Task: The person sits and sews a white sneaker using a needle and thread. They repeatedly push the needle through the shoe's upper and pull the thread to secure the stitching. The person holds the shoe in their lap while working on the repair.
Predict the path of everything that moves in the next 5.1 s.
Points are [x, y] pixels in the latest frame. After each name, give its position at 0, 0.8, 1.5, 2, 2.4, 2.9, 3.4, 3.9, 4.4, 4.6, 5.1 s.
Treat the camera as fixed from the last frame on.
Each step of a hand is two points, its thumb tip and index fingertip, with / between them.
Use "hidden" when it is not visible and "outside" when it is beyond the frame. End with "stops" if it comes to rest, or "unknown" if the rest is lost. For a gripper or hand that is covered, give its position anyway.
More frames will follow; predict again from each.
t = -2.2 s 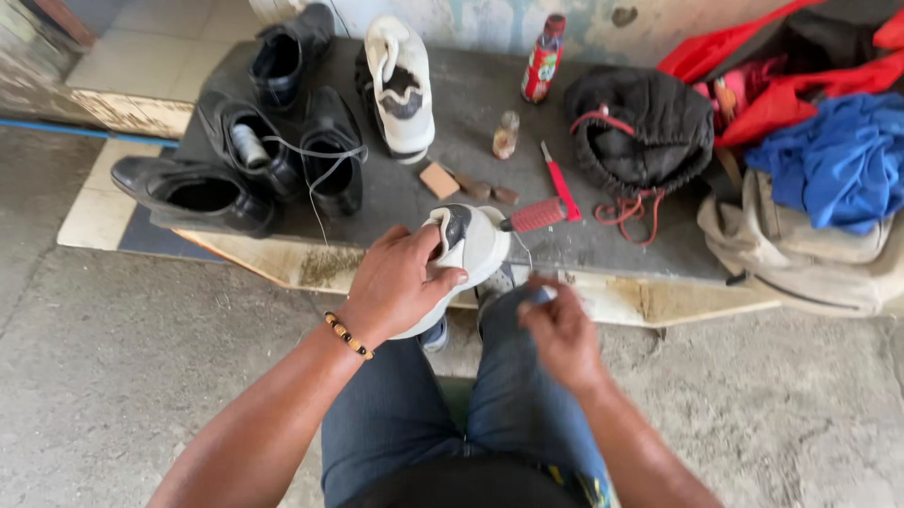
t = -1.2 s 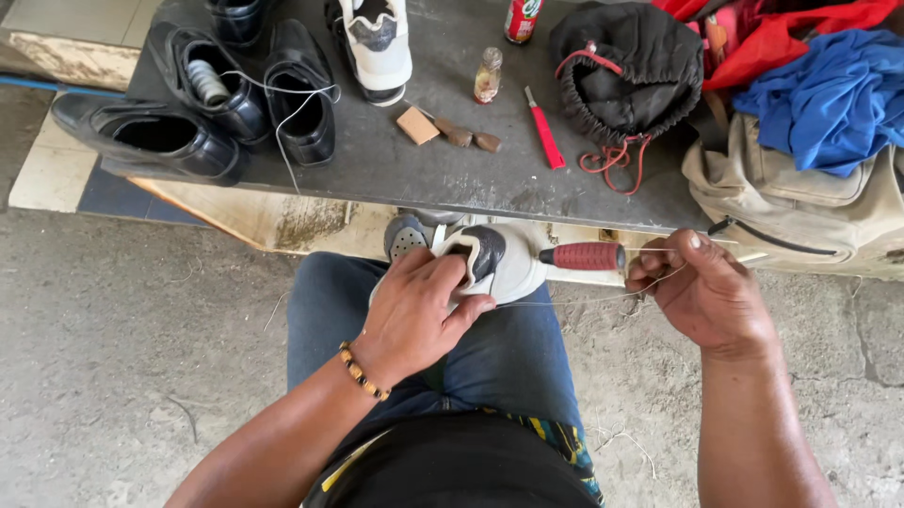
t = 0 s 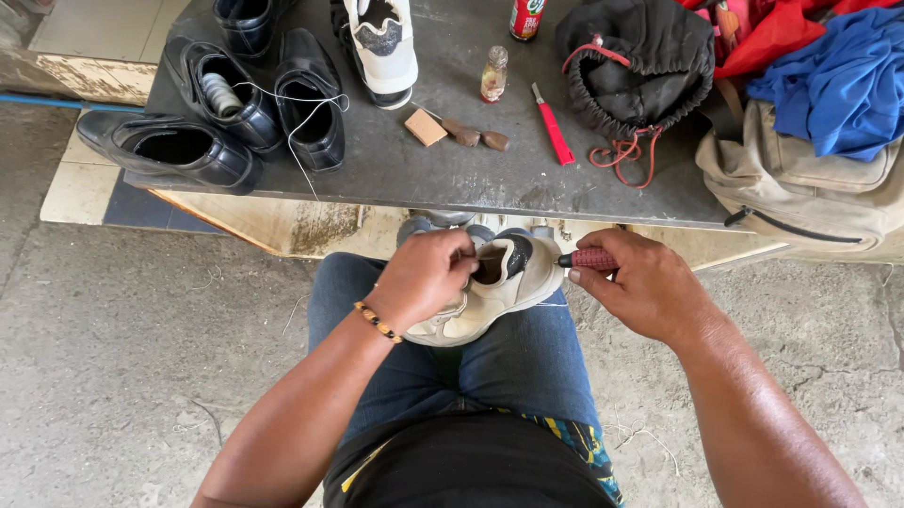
white sneaker with black heel tab: [483, 294] [505, 293] [485, 284] [477, 291] [477, 286] [492, 290] [488, 289] [490, 284] [475, 276] stops
red-handled stitching awl: [589, 260] [578, 270] [562, 239] [523, 250] [529, 246] [544, 245] [570, 217] [560, 242] [567, 237] [560, 222] [562, 228]
thin white sewing thread: [548, 305] [556, 307] [528, 302] [535, 295] [539, 291] [544, 286] [537, 283] [561, 227] [533, 282] stops
left hand: [473, 267]/[469, 262] [499, 270]/[505, 274] [476, 253]/[486, 259] [466, 299]/[471, 305] [465, 293]/[476, 286] [478, 282]/[491, 272] [473, 280]/[483, 267] [472, 278]/[477, 273] [470, 270]/[446, 214] [495, 279]/[465, 206] [491, 283]/[466, 210]
right hand: [577, 270]/[578, 246] [563, 276]/[585, 274] [547, 252]/[561, 236] [514, 254]/[534, 252] [516, 254]/[539, 246] [542, 254]/[556, 248] [527, 251]/[588, 221] [521, 263]/[545, 250] [552, 244]/[549, 228] [554, 229]/[546, 213] [555, 235]/[544, 219]

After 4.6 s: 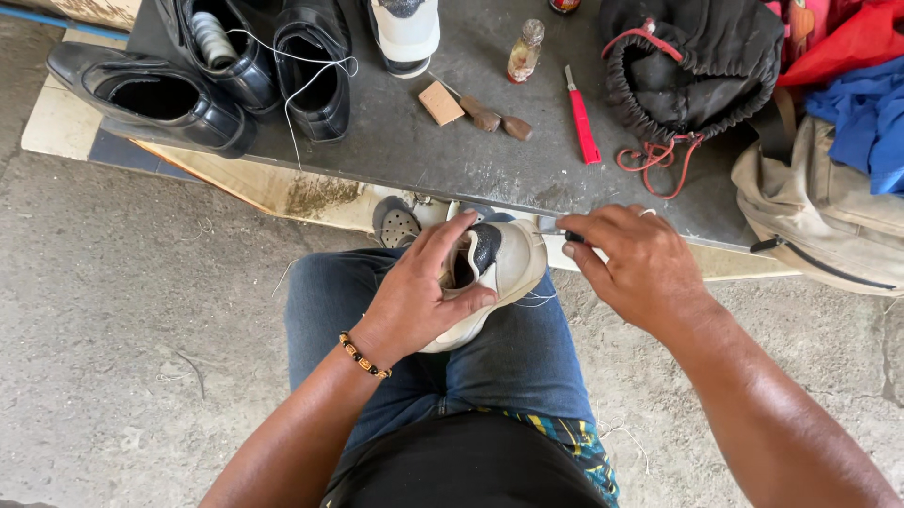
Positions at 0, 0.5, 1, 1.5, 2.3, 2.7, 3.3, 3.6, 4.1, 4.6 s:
white sneaker with black heel tab: [480, 282] [480, 282] [487, 280] [487, 329] [473, 319] [468, 315] [467, 322] stops
red-handled stitching awl: [576, 236] [578, 243] [652, 278] [613, 273] [567, 267] [562, 266] [562, 270] [560, 274] [555, 274] [616, 257]
thin white sewing thread: [537, 298] [538, 296] [599, 248] [555, 239] [445, 284] [446, 273] [453, 282] [450, 292] [443, 306] [375, 238]
left hand: [498, 295]/[474, 208] [493, 295]/[475, 212] [491, 297]/[472, 256] [509, 295]/[481, 275] [428, 283]/[409, 315] [444, 291]/[447, 276] [443, 287]/[433, 311] [434, 296]/[426, 322] [426, 300]/[421, 325] [472, 268]/[445, 221]
right hand: [569, 243]/[562, 223] [569, 250]/[559, 231] [664, 267]/[639, 269] [584, 256]/[561, 228] [514, 266]/[552, 268] [512, 264]/[546, 268] [510, 273]/[549, 277] [509, 276]/[550, 281] [507, 276]/[548, 280] [582, 255]/[596, 234]

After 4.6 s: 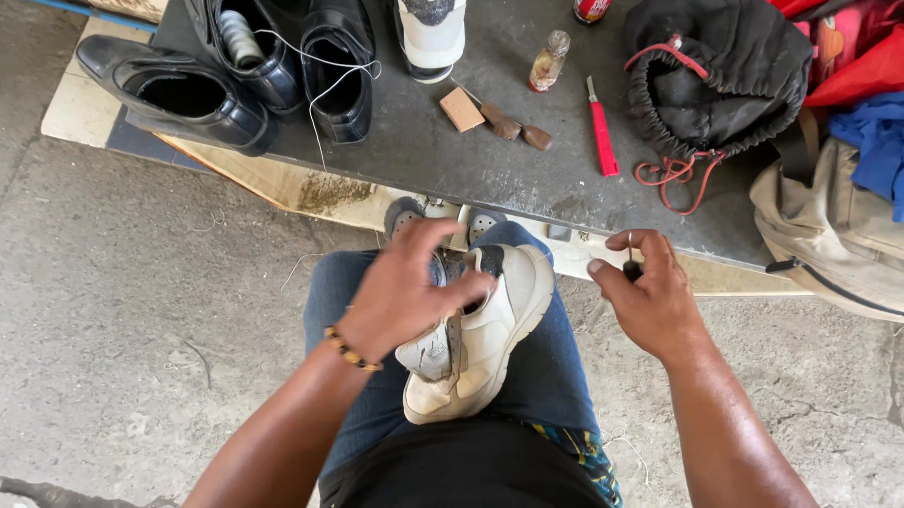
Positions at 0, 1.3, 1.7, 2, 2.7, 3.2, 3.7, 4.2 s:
white sneaker with black heel tab: [477, 333] [483, 335] [483, 334] [487, 328] [480, 330] [478, 314] [479, 339] [477, 343]
red-handled stitching awl: [633, 271] [583, 289] [568, 282] [571, 283] [561, 277] stops
thin white sewing thread: [395, 243] [395, 243] hidden hidden hidden hidden [450, 283] [399, 272]
left hand: [491, 277]/[464, 228] [528, 303]/[512, 250] [526, 306]/[512, 251] [524, 305]/[511, 254] [517, 306]/[503, 257] [523, 294]/[511, 240] [431, 288]/[434, 281] [481, 290]/[494, 281]
right hand: [598, 268]/[613, 247] [575, 286]/[556, 283] [567, 283]/[564, 291] [563, 285]/[555, 286] [552, 281]/[548, 282] [549, 295]/[556, 276] [556, 289]/[574, 284] [553, 286]/[571, 281]

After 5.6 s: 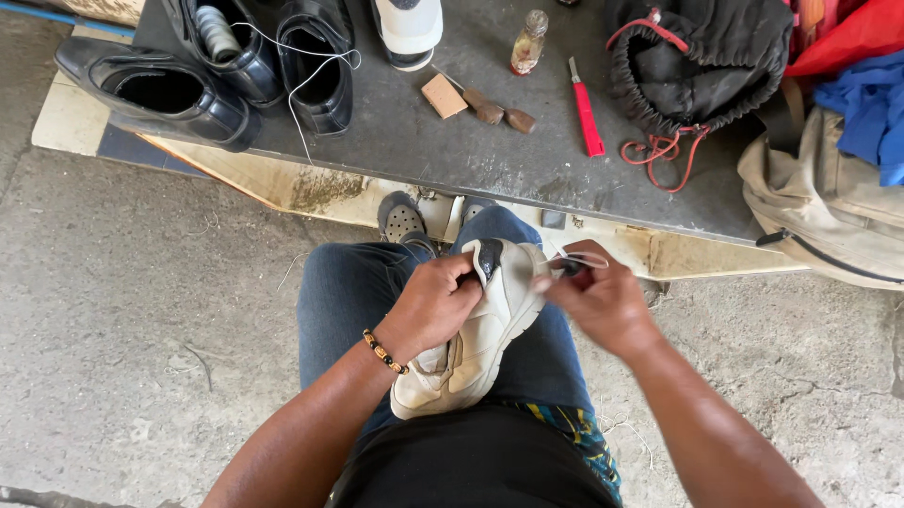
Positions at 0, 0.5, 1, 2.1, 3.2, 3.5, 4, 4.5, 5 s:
red-handled stitching awl: [575, 267] [580, 261] [573, 245] [597, 263] [608, 288] [576, 276] [570, 280] [628, 285] [575, 288]
thin white sewing thread: [582, 258] [545, 257] [541, 252] [554, 261] [576, 255] [556, 259] [553, 266] [425, 266] [419, 239]
left hand: [473, 282]/[488, 277] [446, 260]/[434, 223] [497, 295]/[476, 219] [495, 291]/[475, 219] [451, 283]/[454, 275] [458, 283]/[453, 267] [423, 274]/[403, 300] [429, 235]/[408, 218] [521, 297]/[503, 232]
right hand: [539, 295]/[556, 279] [567, 271]/[563, 254] [566, 252]/[553, 240] [590, 264]/[570, 262] [602, 269]/[589, 252] [523, 281]/[560, 276] [525, 278]/[566, 284] [618, 258]/[603, 242] [560, 291]/[546, 265]

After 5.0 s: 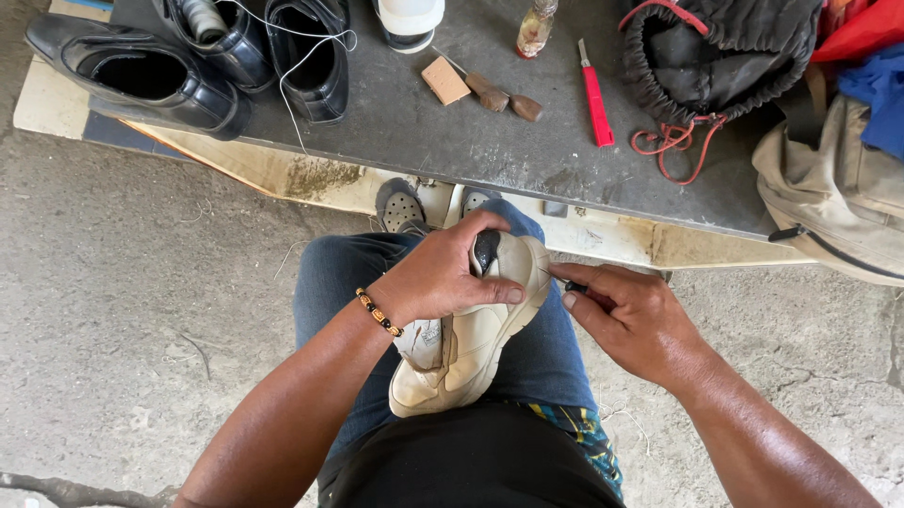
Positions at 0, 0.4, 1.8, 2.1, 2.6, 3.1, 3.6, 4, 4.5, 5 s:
white sneaker with black heel tab: [473, 325] [473, 323] [471, 318] [464, 316] [491, 324] stops
red-handled stitching awl: [582, 289] [581, 288] [573, 289] [565, 288] [595, 285] [592, 286] [591, 287] [584, 280] [572, 281] [564, 271]
left hand: [526, 299]/[507, 229] [523, 295]/[506, 228] [510, 294]/[511, 234] [498, 280]/[504, 222] [543, 289]/[539, 230] [530, 284]/[530, 230] [528, 284]/[527, 232] stops
right hand: [567, 291]/[552, 265] [568, 288]/[549, 265] [561, 297]/[549, 266] [549, 293]/[539, 251] [578, 284]/[564, 262] [582, 286]/[561, 266] [578, 277]/[562, 275] [575, 278]/[566, 281] [569, 280]/[560, 279] [552, 274]/[559, 274]

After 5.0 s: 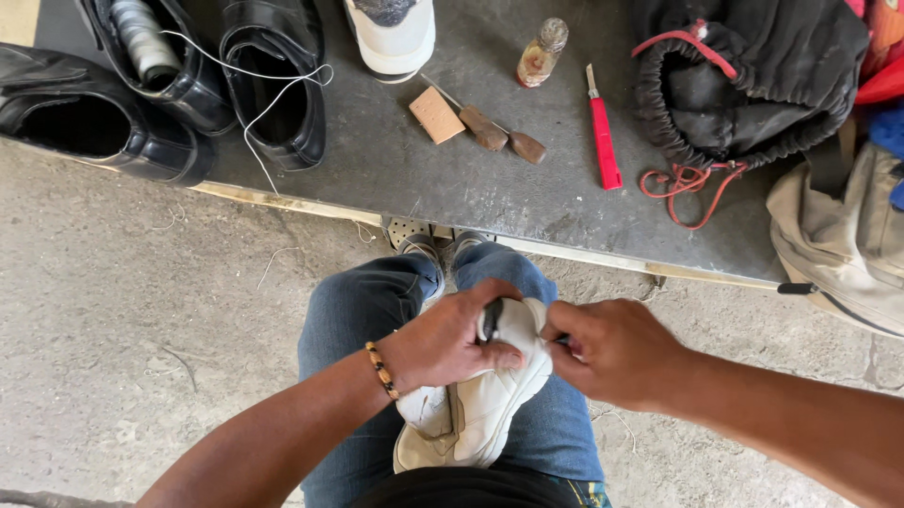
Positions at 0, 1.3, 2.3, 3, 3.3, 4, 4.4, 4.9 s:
white sneaker with black heel tab: [480, 384] [483, 384] [486, 390] [497, 421] [494, 420] [489, 405] [488, 406] [487, 397]
red-handled stitching awl: [565, 340] [576, 333] [659, 380] [613, 352] [611, 343] [818, 493] [606, 361] [621, 371]
thin white sewing thread: hidden [415, 296] [604, 338] [579, 337] [573, 340] [673, 398] [576, 338] [572, 323]
left hand: [525, 354]/[521, 295] [489, 334]/[514, 321] [493, 337]/[509, 323] [488, 355]/[473, 295] [518, 398]/[498, 295] [499, 386]/[479, 300] [457, 360]/[440, 367] [474, 352]/[474, 333]
right hand: [552, 342]/[559, 344] [563, 342]/[590, 338] [665, 354]/[643, 366] [600, 359]/[598, 335] [599, 349]/[591, 330] outside/[775, 444] [594, 347]/[580, 310] [567, 365]/[591, 330]

